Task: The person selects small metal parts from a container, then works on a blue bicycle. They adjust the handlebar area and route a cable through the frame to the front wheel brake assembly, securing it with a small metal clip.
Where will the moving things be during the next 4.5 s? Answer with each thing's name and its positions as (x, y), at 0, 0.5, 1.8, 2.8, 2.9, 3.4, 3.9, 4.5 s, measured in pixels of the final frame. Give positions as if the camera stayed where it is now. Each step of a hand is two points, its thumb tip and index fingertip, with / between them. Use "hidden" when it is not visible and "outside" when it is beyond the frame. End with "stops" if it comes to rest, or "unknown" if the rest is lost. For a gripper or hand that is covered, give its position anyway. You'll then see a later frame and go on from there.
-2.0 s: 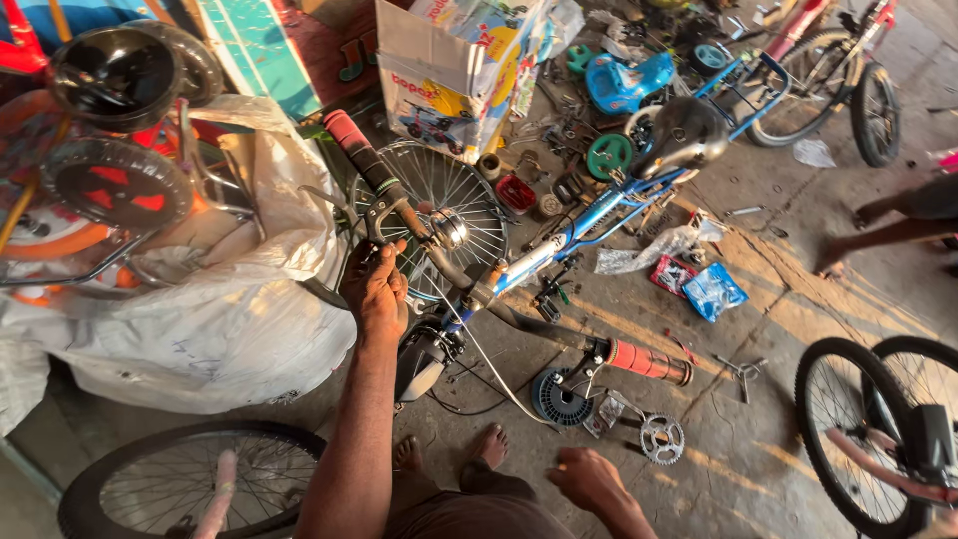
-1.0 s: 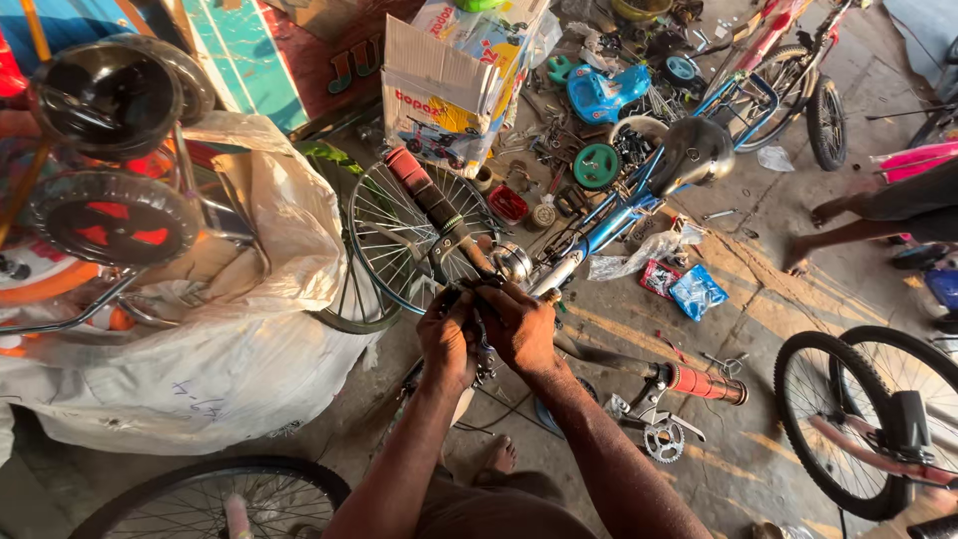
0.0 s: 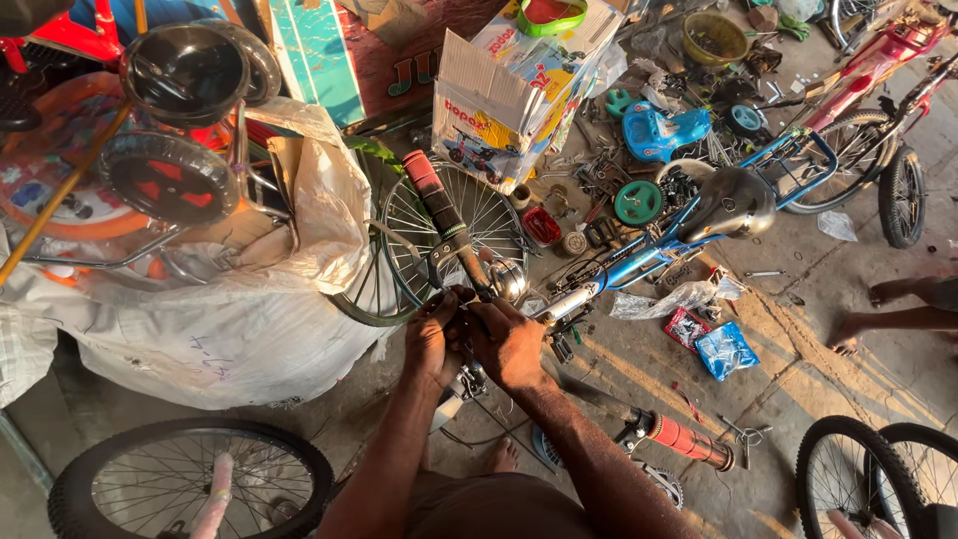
blue bicycle: (611, 275) (616, 277) (633, 274) (638, 283) (636, 286) (626, 288) (614, 285) (608, 281)

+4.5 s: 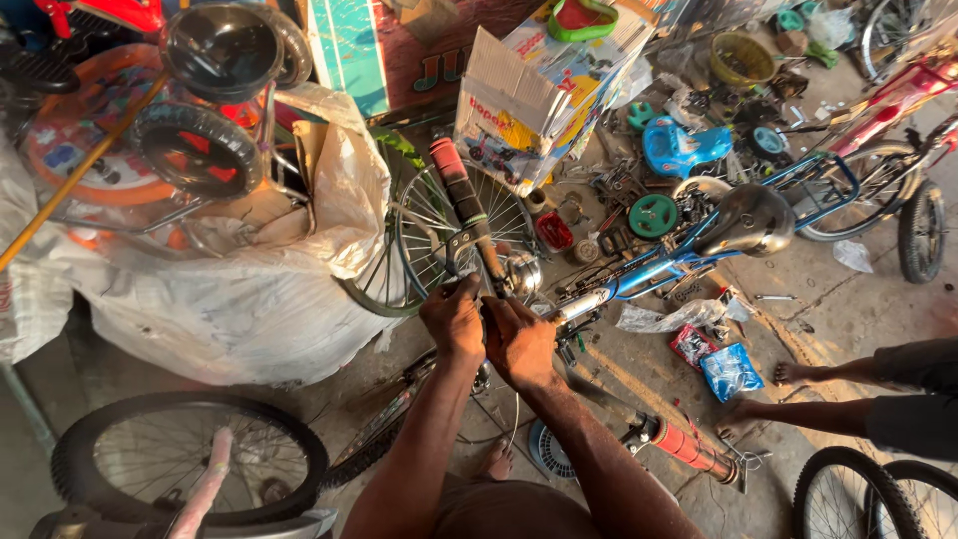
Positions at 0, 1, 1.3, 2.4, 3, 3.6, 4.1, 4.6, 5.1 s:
blue bicycle: (626, 279) (566, 259) (549, 252) (553, 231) (553, 229) (553, 228) (559, 235) (555, 234) (551, 232)
thin silver brake wire: (516, 407) (487, 353) (483, 362) (492, 340) (488, 336) (494, 343) (499, 349) (496, 340) (477, 327)
left hand: (473, 276)/(469, 284) (445, 215)/(459, 221) (434, 214)/(447, 228) (430, 205)/(449, 216) (435, 207)/(454, 214) (431, 202)/(447, 215) (441, 207)/(453, 220) (435, 204)/(452, 212) (435, 203)/(452, 209)
right hand: (487, 313)/(487, 297) (458, 272)/(455, 275) (459, 270)/(454, 283) (468, 271)/(455, 282) (468, 269)/(455, 284) (471, 271)/(460, 288) (471, 266)/(455, 284) (461, 269)/(449, 283) (456, 267)/(444, 276)

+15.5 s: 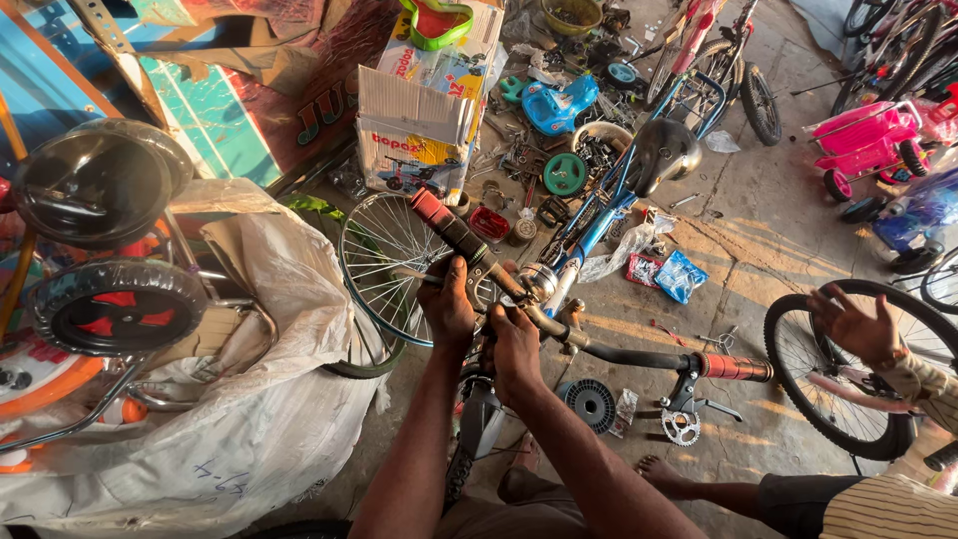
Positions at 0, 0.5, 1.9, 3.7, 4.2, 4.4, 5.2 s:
blue bicycle: (590, 237) (591, 235) (541, 307) stops
thin silver brake wire: hidden hidden (557, 384) hidden hidden hidden (529, 369)
round blue plastic stool: (588, 407) (588, 407) (588, 407) (595, 403) (572, 485) (570, 471) hidden
short black cable housing: hidden hidden hidden (574, 371) (574, 371) (574, 371) (539, 380)
left hand: (454, 259)/(469, 264) (454, 258)/(469, 265) outside unknown
right hand: (498, 308)/(488, 316) (495, 303)/(488, 320) (634, 454)/(632, 450) (603, 407)/(598, 404) (554, 477)/(550, 477) (527, 419)/(524, 416) (554, 397)/(551, 394)

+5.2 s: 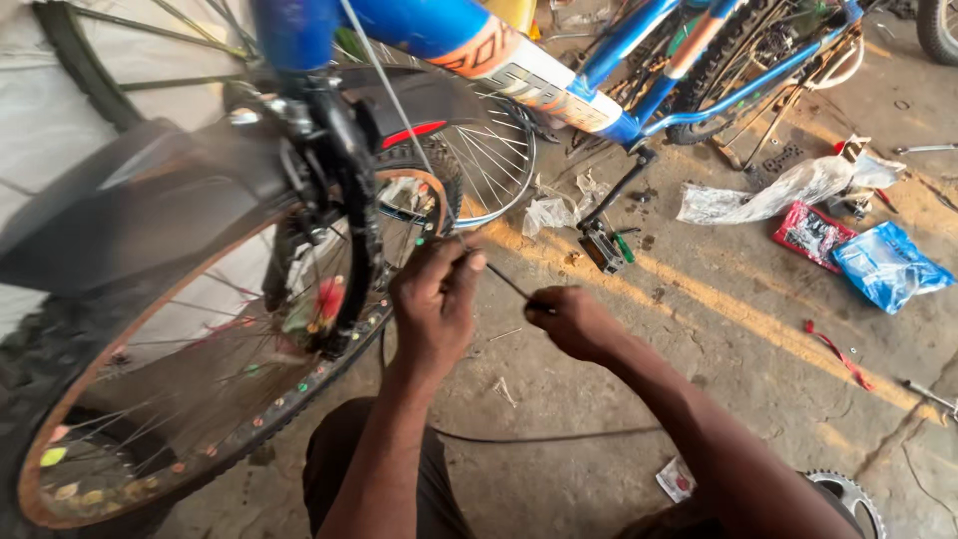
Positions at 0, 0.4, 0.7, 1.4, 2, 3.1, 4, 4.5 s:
thin silver brake wire: (392, 97) (387, 92) (405, 235) (343, 145) (382, 86) outside hidden hidden
short black cable housing: (516, 290) (512, 373) (506, 380) (503, 361) (519, 378) outside outside hidden
left hand: (476, 252)/(476, 236) (467, 285)/(469, 268) (466, 292)/(473, 278) (437, 258)/(447, 250) (474, 284)/(476, 266) unknown
right hand: (521, 314)/(521, 310) (498, 338)/(492, 315) (489, 346)/(485, 308) (464, 316)/(457, 287) (469, 329)/(469, 314) unknown

